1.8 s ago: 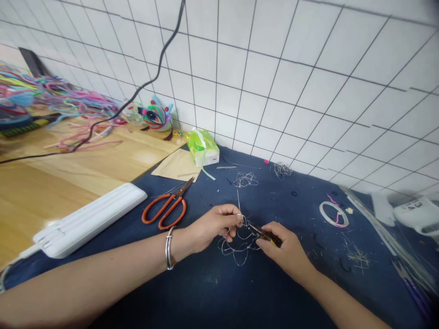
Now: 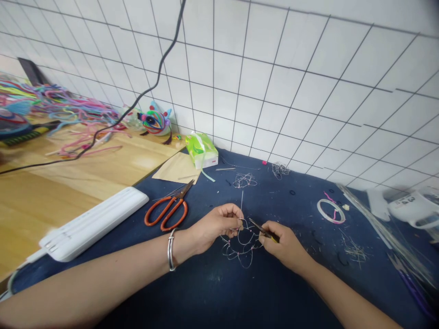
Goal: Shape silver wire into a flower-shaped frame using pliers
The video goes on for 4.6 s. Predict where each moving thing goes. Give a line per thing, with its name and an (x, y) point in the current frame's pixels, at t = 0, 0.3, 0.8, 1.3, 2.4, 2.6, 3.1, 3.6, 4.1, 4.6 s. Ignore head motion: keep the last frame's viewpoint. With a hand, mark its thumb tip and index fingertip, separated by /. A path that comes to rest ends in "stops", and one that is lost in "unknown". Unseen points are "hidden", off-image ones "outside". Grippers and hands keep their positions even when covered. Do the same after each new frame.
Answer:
silver wire flower frame: (241, 245) (240, 245) (241, 243) (242, 243) (242, 238) (242, 241) (243, 246) (245, 240) (249, 242) (250, 244)
pliers with yellow and black handles: (265, 232) (265, 232) (265, 233) (265, 230) (266, 231) (265, 231) (264, 230) (267, 228) (272, 222) (271, 222)
left hand: (242, 224)/(243, 220) (245, 222)/(243, 222) (244, 220)/(242, 220) (243, 219)/(241, 220) (242, 210)/(243, 215) (246, 216)/(246, 220) (249, 224)/(249, 228) (246, 219)/(246, 223) (249, 223)/(247, 227) (250, 224)/(248, 228)
right hand: (263, 238)/(263, 241) (263, 238)/(263, 241) (263, 239)/(263, 241) (263, 237)/(264, 241) (263, 237)/(263, 240) (262, 237)/(263, 240) (261, 236)/(262, 238) (264, 234)/(265, 238) (268, 231)/(267, 233) (268, 231)/(264, 229)

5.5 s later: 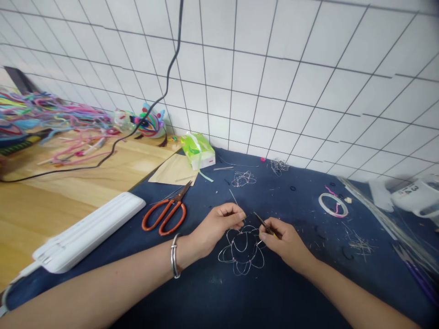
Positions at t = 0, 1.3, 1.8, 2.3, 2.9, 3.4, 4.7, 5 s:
silver wire flower frame: (241, 249) (252, 257) (253, 256) (254, 255) (243, 256) (236, 252) (233, 255) (233, 253)
pliers with yellow and black handles: (267, 227) (267, 224) (268, 224) (269, 224) (263, 229) (260, 234) stops
left hand: (245, 215)/(246, 219) (248, 228)/(246, 226) (249, 228)/(248, 230) (250, 227)/(249, 231) (246, 224)/(245, 230) (244, 219)/(241, 225) (245, 223)/(242, 228) (245, 219)/(242, 226)
right hand: (263, 234)/(264, 237) (263, 231)/(264, 235) (263, 231)/(264, 234) (263, 228)/(264, 231) (260, 231)/(260, 231) (272, 235)/(265, 229) stops

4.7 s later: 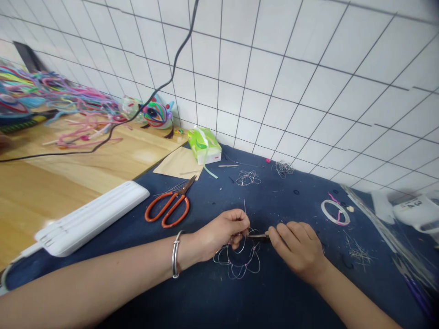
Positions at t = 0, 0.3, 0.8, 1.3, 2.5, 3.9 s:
silver wire flower frame: (238, 255) (238, 252) (238, 251) (241, 249) (249, 253) (243, 259)
left hand: (251, 223)/(247, 228) (252, 220)/(248, 227) (250, 221)/(247, 227) (251, 238)/(253, 227) (253, 229)/(253, 228) (251, 227)/(251, 229)
right hand: (276, 237)/(270, 232) (275, 237)/(271, 231) (274, 239)/(270, 233) (275, 237)/(271, 233) (275, 237)/(270, 233) (262, 240)/(265, 246)

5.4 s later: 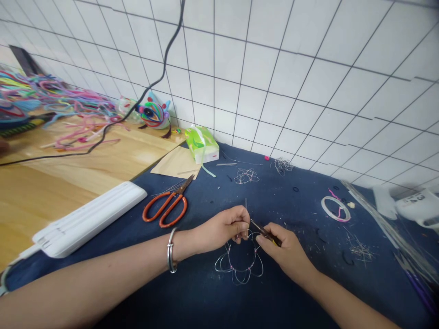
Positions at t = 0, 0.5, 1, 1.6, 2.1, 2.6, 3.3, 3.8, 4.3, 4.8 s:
silver wire flower frame: (240, 257) (238, 253) (235, 248) (236, 250) (236, 253) (239, 249) (237, 248) (237, 252) stops
left hand: (250, 224)/(249, 227) (248, 222)/(249, 225) (245, 218)/(245, 222) (243, 220)/(245, 224) (243, 222)/(247, 226) (244, 219)/(246, 224) (242, 219)/(246, 223) (243, 221)/(246, 225) stops
right hand: (261, 238)/(264, 244) (262, 238)/(267, 246) (268, 237)/(267, 236) (268, 237)/(268, 235) (264, 240)/(270, 245) (267, 237)/(269, 237) (268, 236)/(268, 232) stops

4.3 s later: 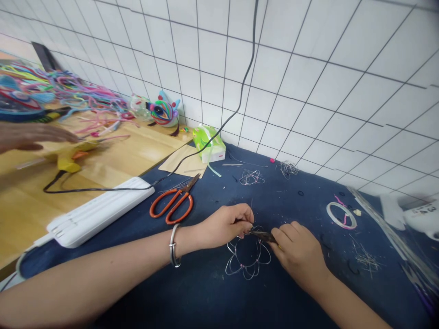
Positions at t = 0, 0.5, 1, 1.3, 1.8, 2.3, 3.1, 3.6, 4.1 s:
silver wire flower frame: (248, 253) (245, 254) (245, 256) (245, 257) (246, 255) (247, 254) (255, 237) stops
right hand: (273, 239)/(273, 236) (272, 241)/(272, 237) (271, 242)/(271, 238) (271, 241)/(271, 239) (268, 244)/(274, 247) (267, 245)/(274, 252) (271, 239)/(273, 243) (272, 242)/(276, 250) (274, 238)/(273, 240)

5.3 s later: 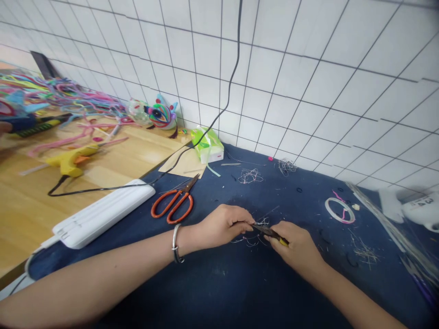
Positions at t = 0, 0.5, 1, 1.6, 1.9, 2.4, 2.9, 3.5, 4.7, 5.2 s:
silver wire flower frame: (252, 234) (258, 233) (262, 231) (261, 224) (256, 221) (257, 230) (255, 236) (255, 237) (259, 236) (256, 233)
pliers with yellow and black handles: (270, 233) (271, 237) (266, 237) (272, 235) (273, 246) (279, 227) (276, 234) stops
left hand: (251, 226)/(256, 230) (253, 227)/(256, 231) (254, 228)/(257, 230) (252, 223)/(257, 222) (249, 218)/(255, 216) (253, 226)/(257, 227) (254, 232)/(255, 232) (252, 231)/(256, 231) (253, 233)/(253, 238) (252, 225)/(252, 231)
right hand: (271, 236)/(269, 239) (269, 245)/(275, 255) (266, 250)/(264, 257) (268, 238)/(268, 244) (270, 250)/(272, 252) (279, 230)/(278, 228) (277, 234)/(275, 235) (279, 235)/(277, 238) (278, 233)/(275, 232) (281, 234)/(279, 235)

